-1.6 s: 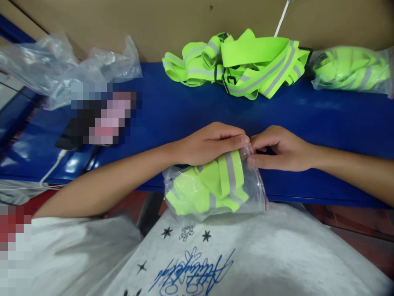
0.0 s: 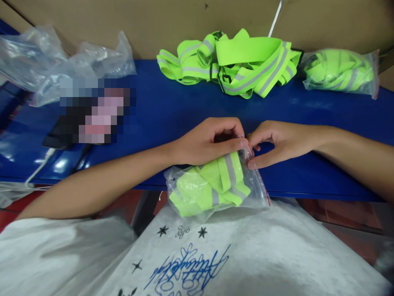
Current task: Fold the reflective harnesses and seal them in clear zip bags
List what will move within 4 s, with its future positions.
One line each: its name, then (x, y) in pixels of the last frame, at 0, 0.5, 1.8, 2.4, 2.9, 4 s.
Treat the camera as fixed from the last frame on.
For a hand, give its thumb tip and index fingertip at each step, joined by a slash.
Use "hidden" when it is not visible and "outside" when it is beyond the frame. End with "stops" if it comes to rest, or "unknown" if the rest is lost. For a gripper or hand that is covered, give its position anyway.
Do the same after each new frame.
clear zip bag with folded neon harness: (214, 181) (211, 176) (211, 125) outside (129, 54) (319, 23)
left hand: (253, 145)/(242, 148) (255, 133)/(236, 138) (225, 79)/(217, 90) outside (179, 66)/(153, 46) (230, 136)/(247, 126)
right hand: (247, 171)/(250, 171) (246, 167)/(254, 166) (256, 94)/(256, 128) (257, 94)/(246, 126) (244, 105)/(243, 130) (366, 20)/(335, 32)

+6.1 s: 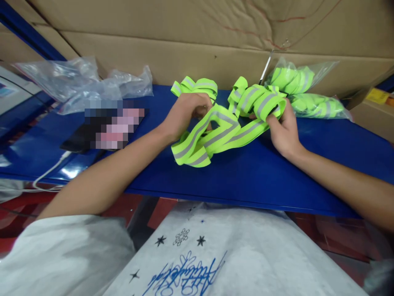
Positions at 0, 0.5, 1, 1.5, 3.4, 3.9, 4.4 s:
neon reflective harness with black buckle: (231, 125) (229, 171) (213, 179) (213, 176) hidden hidden (254, 136)
left hand: (216, 100)/(209, 118) (236, 151)/(244, 119) (228, 106)/(218, 131) (233, 123)/(235, 117) unknown

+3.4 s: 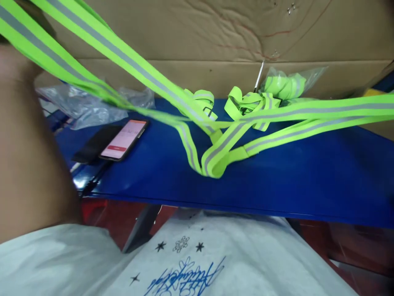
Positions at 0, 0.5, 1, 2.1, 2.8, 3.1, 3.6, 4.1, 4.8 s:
neon reflective harness with black buckle: hidden hidden (246, 142) (234, 146) (232, 157) (227, 157) (239, 161) (247, 154) (236, 154)

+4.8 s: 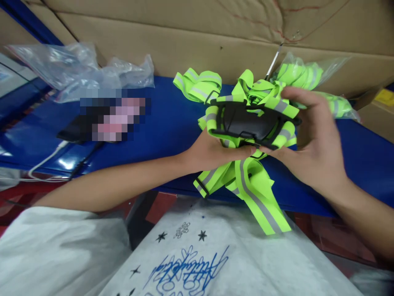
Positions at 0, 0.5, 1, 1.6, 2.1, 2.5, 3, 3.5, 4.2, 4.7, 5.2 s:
neon reflective harness with black buckle: (249, 144) (243, 117) (238, 111) (234, 140) (231, 134) (230, 136) (233, 120) (238, 122) (227, 129) (227, 118) (239, 111)
left hand: (264, 156)/(261, 138) (267, 132)/(248, 118) (252, 109)/(247, 104) (252, 126)/(245, 122) (254, 154)/(252, 140) (248, 132)/(246, 123) (250, 156)/(251, 140) (251, 160)/(250, 146) (243, 132)/(263, 145) (252, 129)/(265, 135) (244, 157)/(244, 139)
right hand: (256, 152)/(278, 93) (242, 58)/(237, 78) (246, 13)/(240, 42) (205, 108)/(214, 96) (203, 99)/(228, 115) (207, 113)/(209, 94) unknown

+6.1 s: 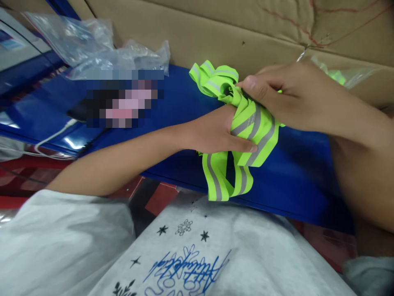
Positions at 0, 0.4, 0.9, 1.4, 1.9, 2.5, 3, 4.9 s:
neon reflective harness with black buckle: (245, 136) (241, 127) (251, 127) (249, 115) (228, 114) (245, 104) (250, 105) (247, 142)
left hand: (255, 132)/(252, 120) (261, 129)/(257, 123) (267, 140)/(259, 135) (275, 94)/(273, 93) (250, 77)/(262, 80) (258, 106)/(255, 81) (280, 121)/(280, 116) (271, 133)/(272, 138)

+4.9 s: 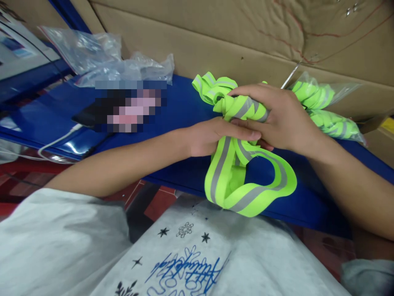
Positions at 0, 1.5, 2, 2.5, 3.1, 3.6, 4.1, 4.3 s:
neon reflective harness with black buckle: (246, 148) (318, 82) (276, 100) (245, 114) (235, 121) (250, 99) (255, 114) (250, 122)
left hand: (268, 141)/(269, 145) (266, 101)/(265, 113) (259, 152)/(278, 119) (253, 86)/(270, 95) (248, 126)/(249, 120) (253, 144)/(261, 130) (256, 144)/(256, 117) (260, 144)/(256, 135)

